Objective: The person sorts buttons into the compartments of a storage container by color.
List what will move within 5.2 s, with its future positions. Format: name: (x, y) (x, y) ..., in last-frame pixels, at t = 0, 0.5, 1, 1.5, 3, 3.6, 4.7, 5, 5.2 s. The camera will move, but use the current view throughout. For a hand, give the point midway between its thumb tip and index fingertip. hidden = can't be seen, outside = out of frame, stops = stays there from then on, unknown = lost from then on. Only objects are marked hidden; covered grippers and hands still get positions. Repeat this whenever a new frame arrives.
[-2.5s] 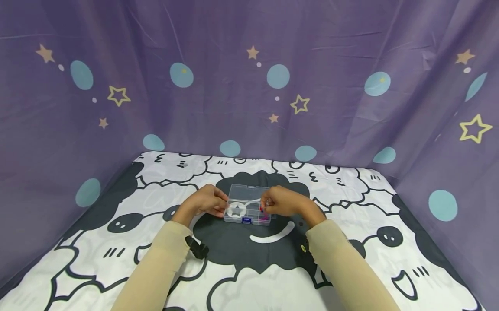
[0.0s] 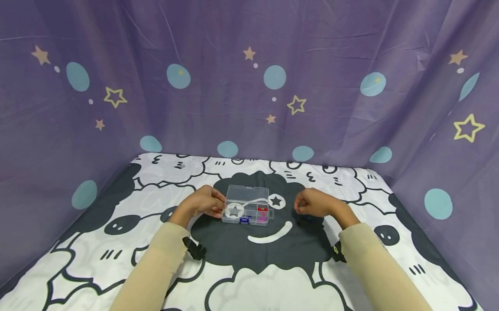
small blue button: hidden hidden (309, 220) (309, 220) (307, 207) (297, 201) (274, 200) (268, 200) (263, 204)
right hand: (292, 211) (301, 215) (306, 221) (306, 222) (303, 207) (292, 201) (270, 200) (264, 201) (259, 204)

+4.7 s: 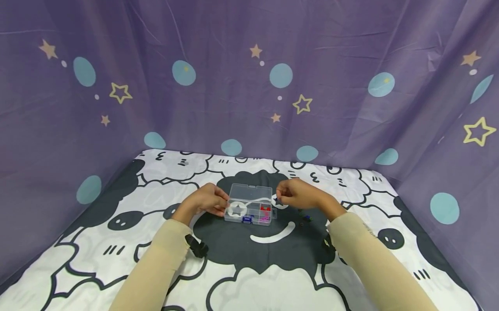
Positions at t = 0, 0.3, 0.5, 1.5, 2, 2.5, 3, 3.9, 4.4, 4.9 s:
small blue button: (278, 200) (271, 200) (266, 204) (259, 208) (256, 216) stops
small blue button: (307, 219) (307, 219) (307, 219) (307, 219) (307, 219) (307, 219) (307, 219) (307, 217) (307, 216) (303, 208)
right hand: (274, 199) (268, 201) (262, 204) (254, 209) (267, 208) (289, 208) (300, 213) (303, 217) (304, 216) (299, 210)

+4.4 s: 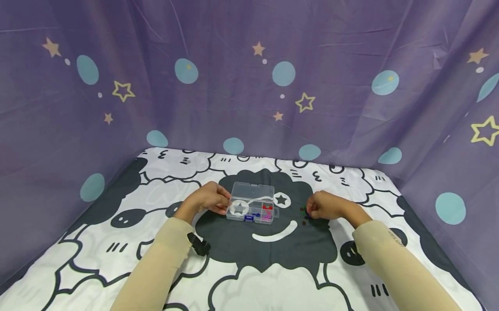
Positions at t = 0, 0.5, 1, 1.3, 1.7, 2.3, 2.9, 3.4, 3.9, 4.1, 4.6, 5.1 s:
small blue button: (309, 215) (305, 208) (299, 203) (296, 201) (287, 200) (273, 203) (262, 209) (259, 212) (259, 213) (257, 216) (257, 216) hidden
right hand: (306, 215) (301, 209) (295, 204) (291, 202) (282, 200) (270, 203) (260, 209) (256, 211) (256, 212) (257, 211) (268, 210) (283, 206)

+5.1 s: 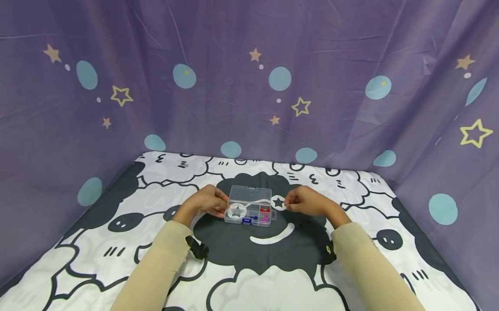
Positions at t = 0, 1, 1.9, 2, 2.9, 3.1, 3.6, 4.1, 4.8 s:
small green button: hidden (300, 211) (300, 211) (300, 211) (300, 205) (298, 205) (289, 204) (281, 204) (267, 207)
right hand: (281, 208) (298, 208) (298, 211) (299, 211) (297, 204) (294, 204) (285, 204) (277, 204) (263, 206)

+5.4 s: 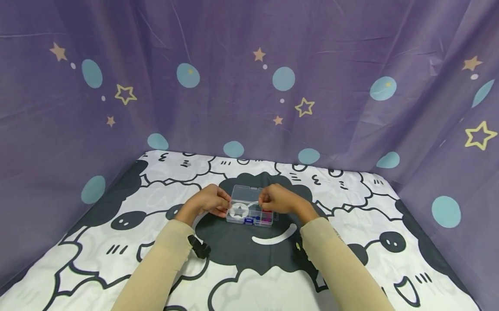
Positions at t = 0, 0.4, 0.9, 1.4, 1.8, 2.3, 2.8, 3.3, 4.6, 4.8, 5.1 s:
small dark green button: (305, 217) (305, 217) (305, 217) (305, 217) (305, 217) (305, 217) (305, 217) (305, 217) (302, 211) stops
right hand: (256, 206) (259, 205) (269, 204) (275, 206) (279, 205) (289, 204) (297, 210) (299, 215) (299, 211) (298, 210) (296, 208)

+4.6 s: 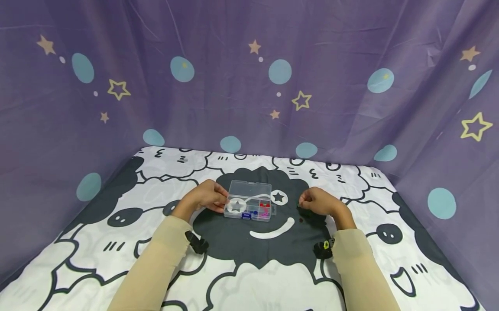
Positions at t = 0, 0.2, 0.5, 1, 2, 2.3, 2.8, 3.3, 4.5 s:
small dark green button: (299, 206) (299, 205) (297, 203) (291, 200) (274, 195) (268, 194) (259, 196) (259, 199) (255, 204)
right hand: (296, 206) (295, 205) (294, 203) (286, 200) (271, 195) (264, 195) (254, 197) (254, 198) (292, 203)

